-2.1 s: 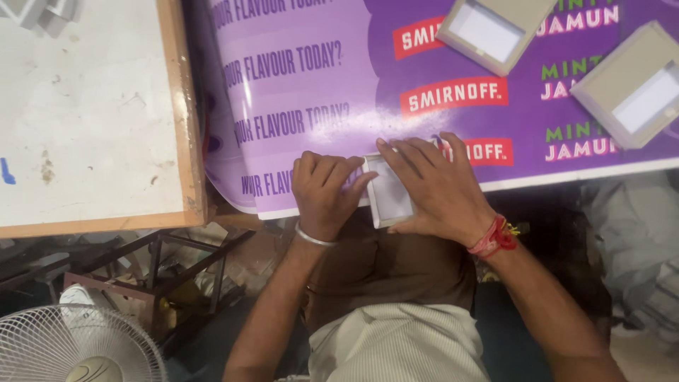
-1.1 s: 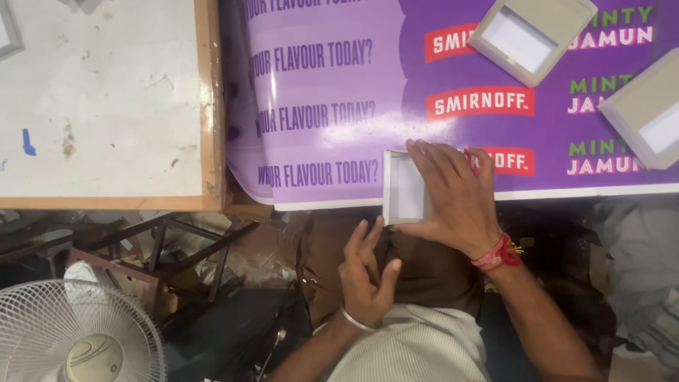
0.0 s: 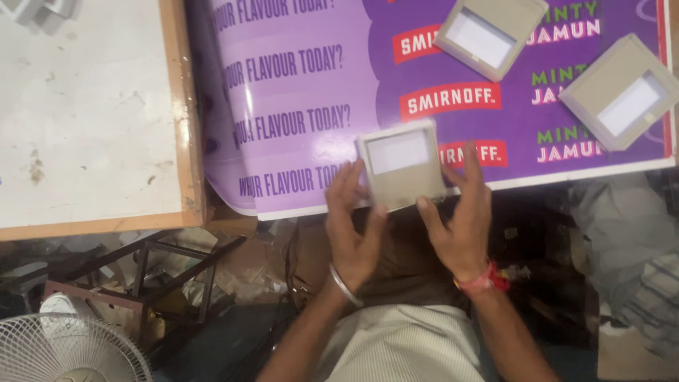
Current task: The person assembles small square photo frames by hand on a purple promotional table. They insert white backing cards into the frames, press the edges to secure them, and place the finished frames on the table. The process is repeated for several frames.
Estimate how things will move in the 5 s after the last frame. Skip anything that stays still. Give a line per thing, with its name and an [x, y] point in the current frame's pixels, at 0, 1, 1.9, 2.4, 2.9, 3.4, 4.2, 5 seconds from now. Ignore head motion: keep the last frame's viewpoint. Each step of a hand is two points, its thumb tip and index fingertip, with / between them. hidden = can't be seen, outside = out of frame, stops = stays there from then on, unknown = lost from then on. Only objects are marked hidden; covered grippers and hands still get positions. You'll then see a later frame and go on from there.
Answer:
small square beige and white frame: [402, 166] [386, 187] [381, 186] [382, 188] [396, 178] [407, 172] [404, 169] [390, 169]
left hand: [380, 205]/[354, 169] [342, 186]/[322, 177] [355, 194]/[342, 210] [346, 202]/[329, 195] [363, 213]/[315, 164] [448, 161]/[421, 96] [394, 148]/[364, 97] [392, 204]/[354, 141]
right hand: [419, 200]/[472, 151] [362, 218]/[380, 149] [376, 201]/[383, 153] [377, 201]/[384, 154] [391, 180]/[424, 116] [398, 217]/[422, 112] [436, 183]/[478, 97] [385, 219]/[389, 128]

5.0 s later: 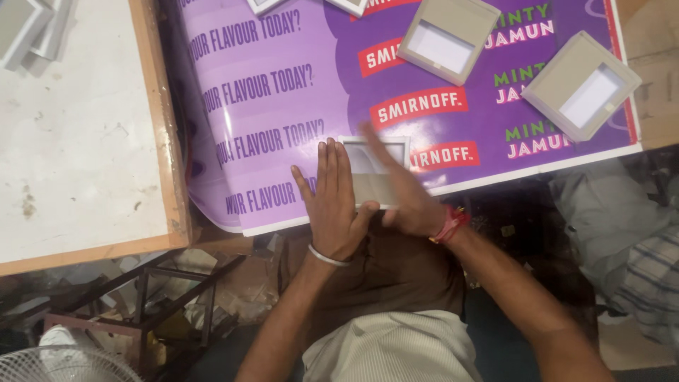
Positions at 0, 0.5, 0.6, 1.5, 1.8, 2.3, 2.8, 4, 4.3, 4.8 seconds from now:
small square beige and white frame: [375, 172] [375, 173] [375, 174] outside outside hidden hidden hidden hidden hidden
small square beige and white frame: [449, 36] [449, 36] [449, 36] [449, 36] [460, 31] [425, 125] [403, 174] [392, 169] [389, 168] [390, 180]
left hand: [378, 205]/[337, 147] [393, 209]/[342, 154] [392, 208]/[339, 155] [401, 167]/[373, 74] [397, 179]/[367, 119] [377, 150]/[341, 106] [405, 208]/[360, 157] [362, 140]/[353, 136] [352, 170]/[355, 144] [354, 185]/[366, 153]
right hand: [370, 219]/[368, 133] [350, 113]/[358, 80] [354, 82]/[357, 70] [454, 133]/[462, 110] [433, 84]/[457, 63] [414, 167]/[457, 123] [388, 209]/[416, 155] [418, 153]/[427, 113] [421, 150]/[419, 130] [421, 170]/[429, 152]

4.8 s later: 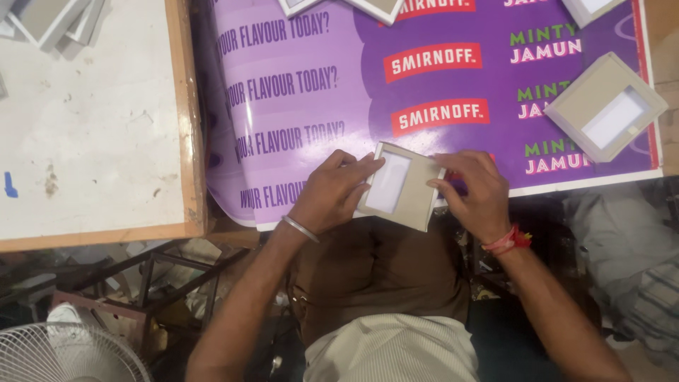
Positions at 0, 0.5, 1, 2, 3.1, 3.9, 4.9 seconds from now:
small square beige and white frame: [401, 186] [400, 187] [399, 181] [401, 182] [415, 202] [403, 200] [390, 198]
left hand: [364, 190]/[379, 158] [360, 213]/[377, 159] [360, 210]/[384, 159] [388, 158]/[380, 143] [387, 245]/[377, 177] [401, 248]/[347, 190] [355, 223]/[347, 176]
right hand: [432, 179]/[441, 161] [430, 213]/[436, 188] [429, 224]/[432, 189] [425, 178]/[442, 156] [416, 254]/[419, 171] [406, 224]/[402, 174] [394, 198]/[389, 171]

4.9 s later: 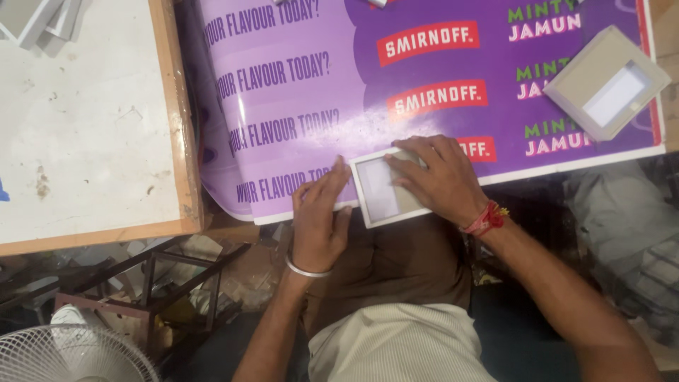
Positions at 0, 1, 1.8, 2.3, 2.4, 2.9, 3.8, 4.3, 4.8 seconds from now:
small square beige and white frame: [390, 186] [370, 151] outside outside outside outside outside hidden hidden
small square beige and white frame: outside outside outside outside outside [366, 164] [379, 162] [380, 172] [376, 182]
left hand: [354, 209]/[344, 162] [347, 194]/[304, 179] [404, 60]/outside [414, 189]/[408, 134] [409, 177]/[401, 134] [327, 163]/[300, 139] [408, 188]/[383, 126] [329, 170]/[316, 145] [348, 189]/[346, 175]
right hand: [394, 182]/[388, 155] [390, 167]/[389, 154] [437, 143]/[441, 118] [559, 4]/outside [545, 17]/outside [374, 211]/[356, 191] [392, 200]/[395, 143] [423, 173]/[429, 155] [407, 188]/[410, 169]

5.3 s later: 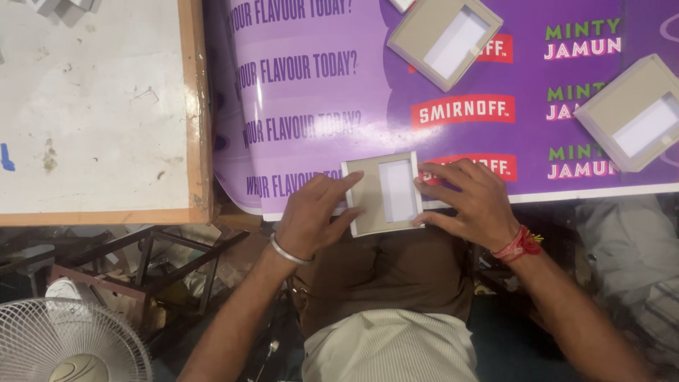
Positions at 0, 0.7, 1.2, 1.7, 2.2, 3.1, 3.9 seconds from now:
small square beige and white frame: [383, 193] [390, 199] [390, 198] [383, 176] [405, 176] [399, 188] [383, 180]
left hand: [360, 213]/[359, 171] [358, 187]/[352, 147] [382, 200]/[366, 166] [376, 243]/[329, 195] [414, 181]/[373, 125] [441, 183]/[426, 107] [390, 213]/[337, 170]
right hand: [417, 221]/[421, 182] [410, 177]/[408, 134] [401, 172]/[389, 160] [415, 162]/[406, 155] [408, 189]/[422, 142] [396, 197]/[407, 146] [396, 194]/[411, 148]

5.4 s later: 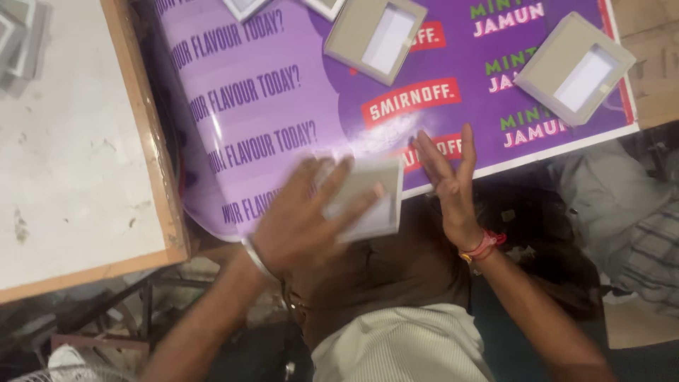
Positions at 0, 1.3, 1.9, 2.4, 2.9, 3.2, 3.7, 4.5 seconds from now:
small square beige and white frame: [574, 69] [440, 164] [360, 164] [368, 179] [361, 180] [357, 182] [350, 180] [356, 173]
left hand: [346, 216]/[367, 162] [359, 174]/[348, 146] [343, 192]/[311, 153] [395, 198]/[367, 143] [324, 199]/[318, 184] [327, 194]/[327, 174] [327, 181]/[323, 169] [319, 205]/[325, 174]
right hand: [454, 187]/[469, 131] [407, 200]/[407, 189] [375, 206]/[402, 154] [383, 186]/[382, 158] [398, 200]/[400, 190] [392, 210]/[398, 198] [387, 202]/[394, 198] [385, 217]/[395, 197]

